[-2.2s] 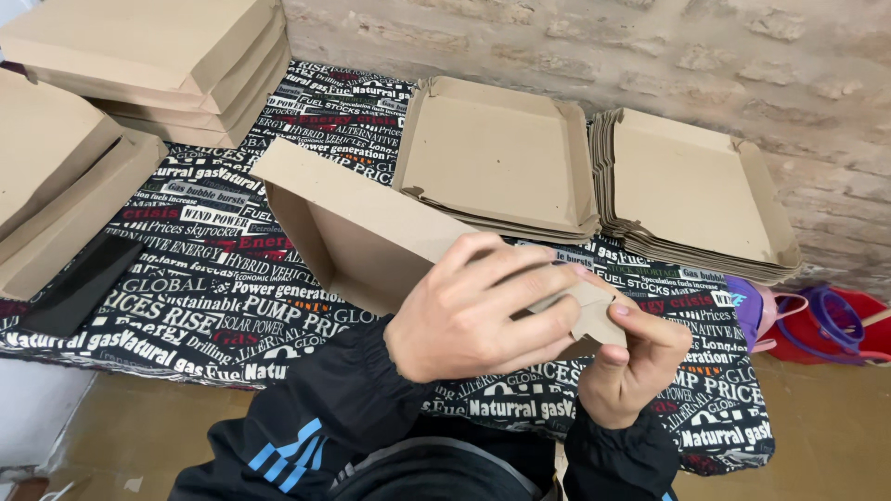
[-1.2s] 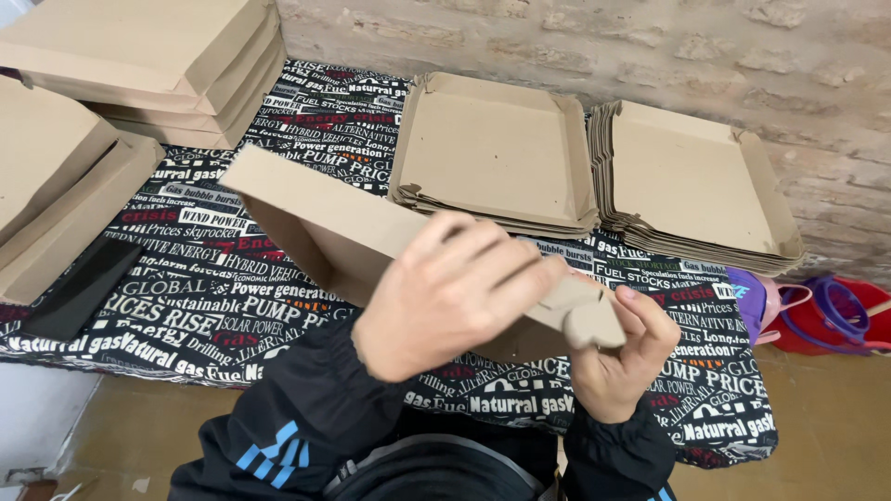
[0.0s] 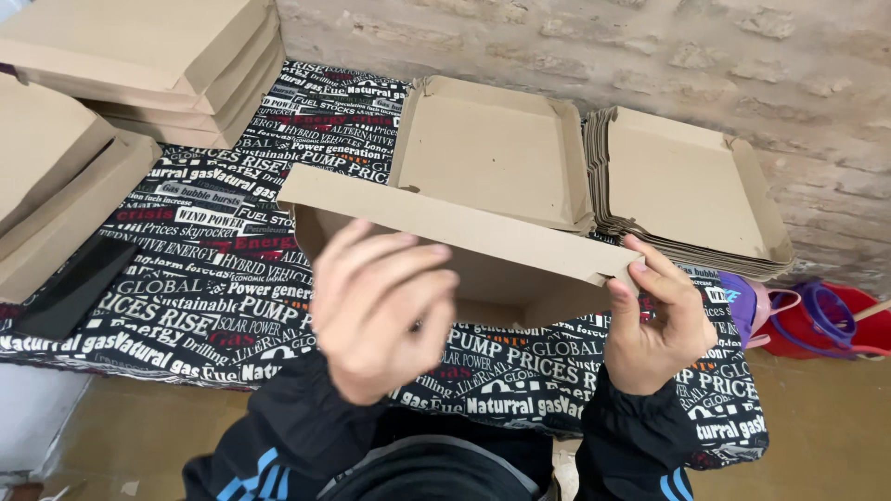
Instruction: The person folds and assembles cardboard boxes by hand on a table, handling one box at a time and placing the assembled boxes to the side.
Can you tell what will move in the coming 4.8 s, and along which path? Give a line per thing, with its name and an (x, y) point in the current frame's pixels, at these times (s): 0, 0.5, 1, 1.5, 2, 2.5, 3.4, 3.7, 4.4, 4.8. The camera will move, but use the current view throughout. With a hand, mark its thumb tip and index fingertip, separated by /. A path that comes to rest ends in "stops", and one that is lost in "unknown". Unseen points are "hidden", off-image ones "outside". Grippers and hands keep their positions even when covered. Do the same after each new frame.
brown cardboard box tray: (466, 257) (439, 256) (438, 256) (437, 258) (519, 246) (469, 243) (473, 238) (476, 230) (488, 228) (443, 197)
left hand: (434, 277)/(452, 277) (618, 279)/(614, 277) (623, 279)/(618, 285) (554, 258)/(580, 237) (377, 185)/(386, 169) (325, 188)/(328, 181) (334, 238)/(317, 211) (334, 241)/(335, 233) (336, 241)/(335, 259) (328, 246)/(332, 256)
right hand: (618, 279)/(637, 273) (635, 300)/(639, 281) (633, 307)/(643, 289) (619, 312)/(648, 276) (701, 270)/(718, 260) (621, 255)/(659, 227) (635, 276)/(652, 250) (631, 259)/(663, 251) (727, 205)/(718, 206) (579, 290)/(581, 266)

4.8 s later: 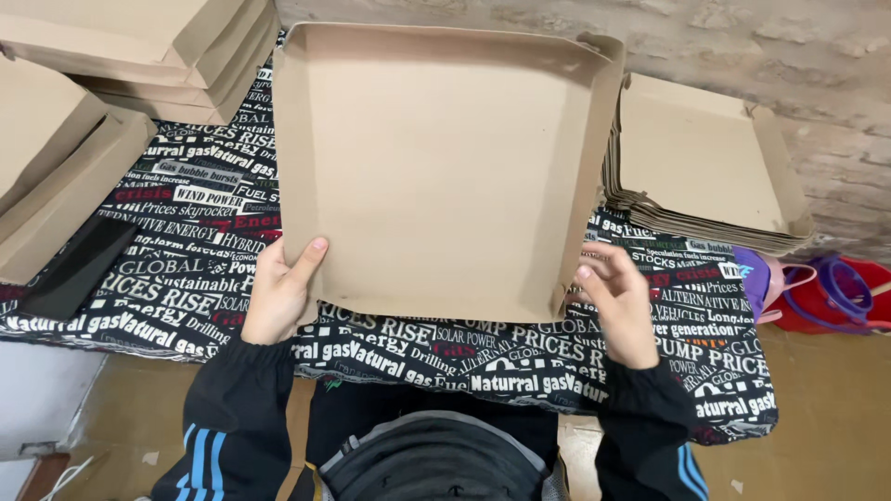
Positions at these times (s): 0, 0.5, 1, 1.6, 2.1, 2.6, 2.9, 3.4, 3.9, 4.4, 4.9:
brown cardboard box tray: (443, 174) (430, 159) (412, 162) (400, 154) (421, 194) (460, 159) (496, 113) (496, 123) stops
left hand: (324, 226)/(329, 236) (314, 226)/(320, 237) (372, 272)/(372, 256) (370, 269)/(371, 253) (312, 280)/(316, 252) (356, 177)/(367, 148) (412, 112)/(404, 96) (428, 121)/(417, 108) (425, 101)/(414, 103) (409, 168)/(412, 150) (428, 168)/(424, 143)
right hand: (583, 269)/(586, 244) (573, 303)/(578, 274) (626, 249)/(638, 239) (644, 236)/(636, 234) (564, 277)/(587, 252) (571, 274)/(569, 297) (585, 201)/(583, 204) (568, 186)/(572, 176) (544, 192)/(541, 190) (547, 187)/(550, 178) (529, 199)/(560, 164)

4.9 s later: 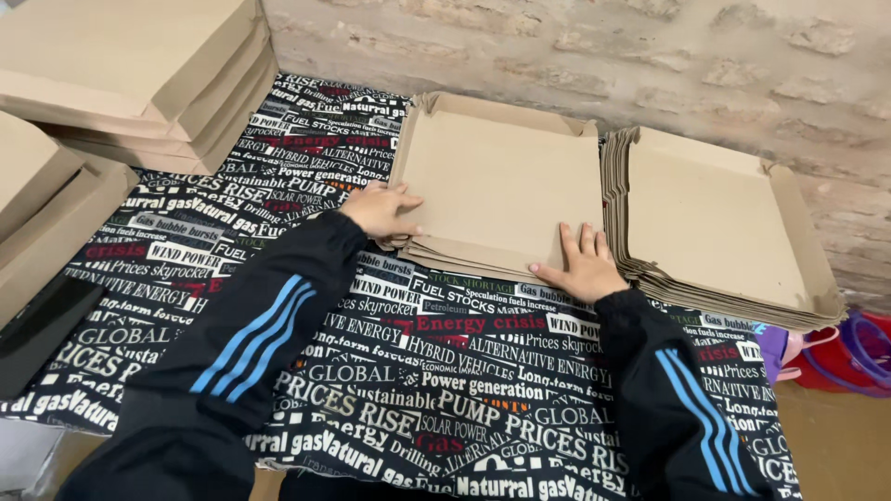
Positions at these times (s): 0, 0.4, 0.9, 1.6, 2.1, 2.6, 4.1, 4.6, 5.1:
stack of flattened cardboard trays: (498, 195) (498, 195) (510, 197) (503, 186) (492, 173) (501, 179) (504, 183) (506, 189) (501, 194)
left hand: (424, 231)/(422, 202) (459, 257)/(426, 184) (450, 202)/(388, 166) (434, 193)/(413, 181) (435, 190)/(425, 166) (404, 200)/(402, 180) (397, 173)/(419, 177) (401, 174)/(412, 178) (393, 192)/(386, 184)
right hand: (531, 266)/(565, 227) (527, 264)/(567, 215) (536, 243)/(578, 217) (542, 239)/(578, 216) (571, 218)/(612, 205) (620, 195)/(605, 205) (609, 205)/(582, 207) (613, 203)/(582, 203) (626, 189)/(598, 197)

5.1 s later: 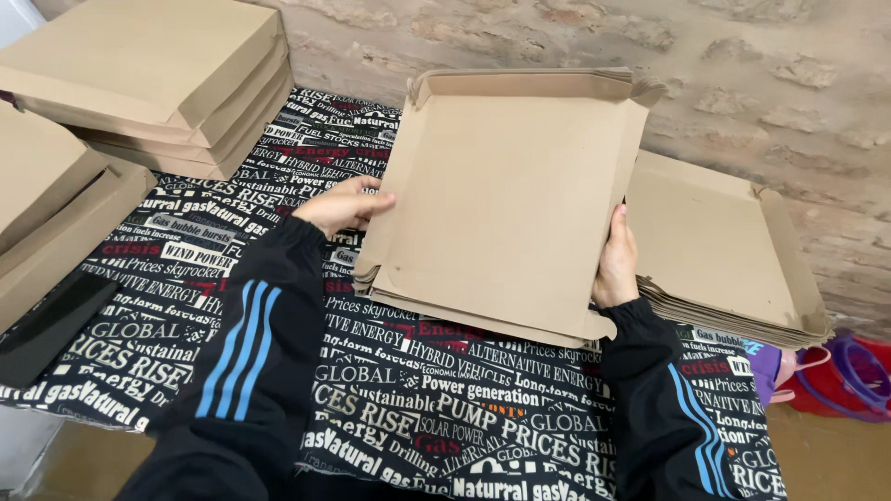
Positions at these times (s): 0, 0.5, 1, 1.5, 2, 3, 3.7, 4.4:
stack of flattened cardboard trays: (501, 202) (506, 201) (499, 187) (489, 188) (534, 144) (491, 221) (513, 177) (500, 206)
left hand: (397, 195)/(390, 188) (511, 55)/(485, 54) (512, 17)/(458, 42) (516, 18)/(461, 40) (595, 22)/(521, 28) (575, 39)/(519, 88) (399, 134)/(370, 125) (425, 155)/(417, 175)
right hand: (622, 201)/(595, 208) (620, 206)/(585, 196) (607, 207)/(573, 202) (598, 206)/(575, 212) (628, 212)/(621, 191) (620, 208)/(580, 191) (641, 192)/(598, 193) (608, 199)/(573, 203)

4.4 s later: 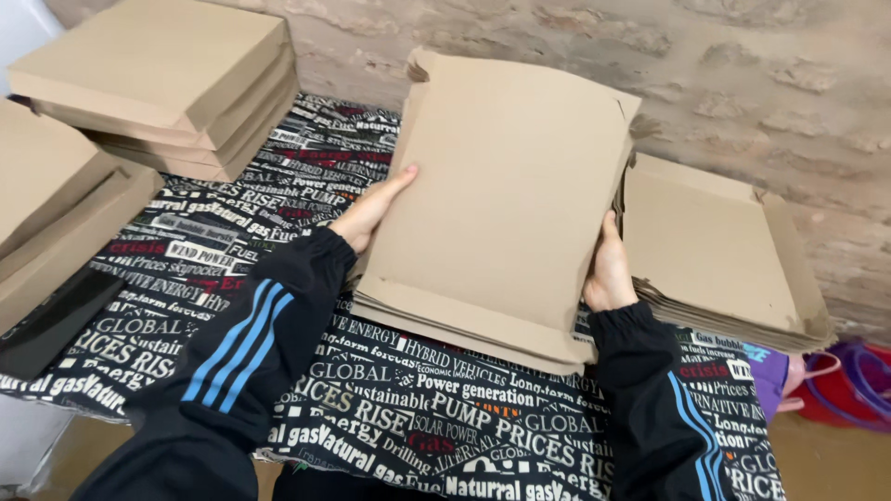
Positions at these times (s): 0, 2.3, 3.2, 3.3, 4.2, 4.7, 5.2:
stack of flattened cardboard trays: (501, 209) (453, 193) stops
brown cardboard box lid: (150, 58) (132, 50) (240, 55) (342, 192) (442, 345) (666, 308) (585, 247)
brown cardboard box tray: hidden hidden hidden hidden hidden (427, 349) (268, 253)
left hand: (428, 160)/(420, 180) (164, 85)/(142, 124) (187, 139)/(172, 134) (245, 274)/(238, 243) (337, 361)/(361, 334) (361, 424)/(356, 434) (172, 320)/(175, 320)

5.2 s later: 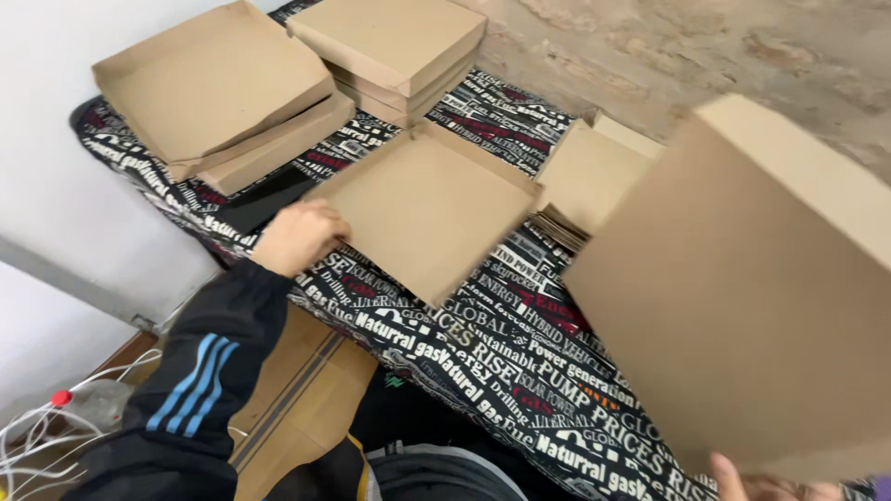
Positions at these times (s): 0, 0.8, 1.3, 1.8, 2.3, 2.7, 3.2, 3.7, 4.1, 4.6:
brown cardboard box lid: (752, 292) (539, 332) (607, 327) (642, 268) (634, 263) (640, 268) (694, 303) (696, 252) (618, 258) (608, 259)
left hand: (337, 240)/(339, 240) (568, 422)/(564, 433) (560, 464)/(584, 474) (792, 400)/(800, 386) (799, 370)/(801, 363) (797, 339)/(805, 334) (609, 176)/(595, 133) (807, 253)/(867, 262) (737, 319)/(775, 317) (744, 337)/(796, 324)
right hand: (698, 449)/(753, 470) (659, 457)/(694, 407) (749, 395)/(819, 358) (803, 440)/(843, 409) (774, 372)/(822, 388) (817, 402)/(834, 409) outside outside (782, 378)/(813, 391) (780, 364)/(806, 385)

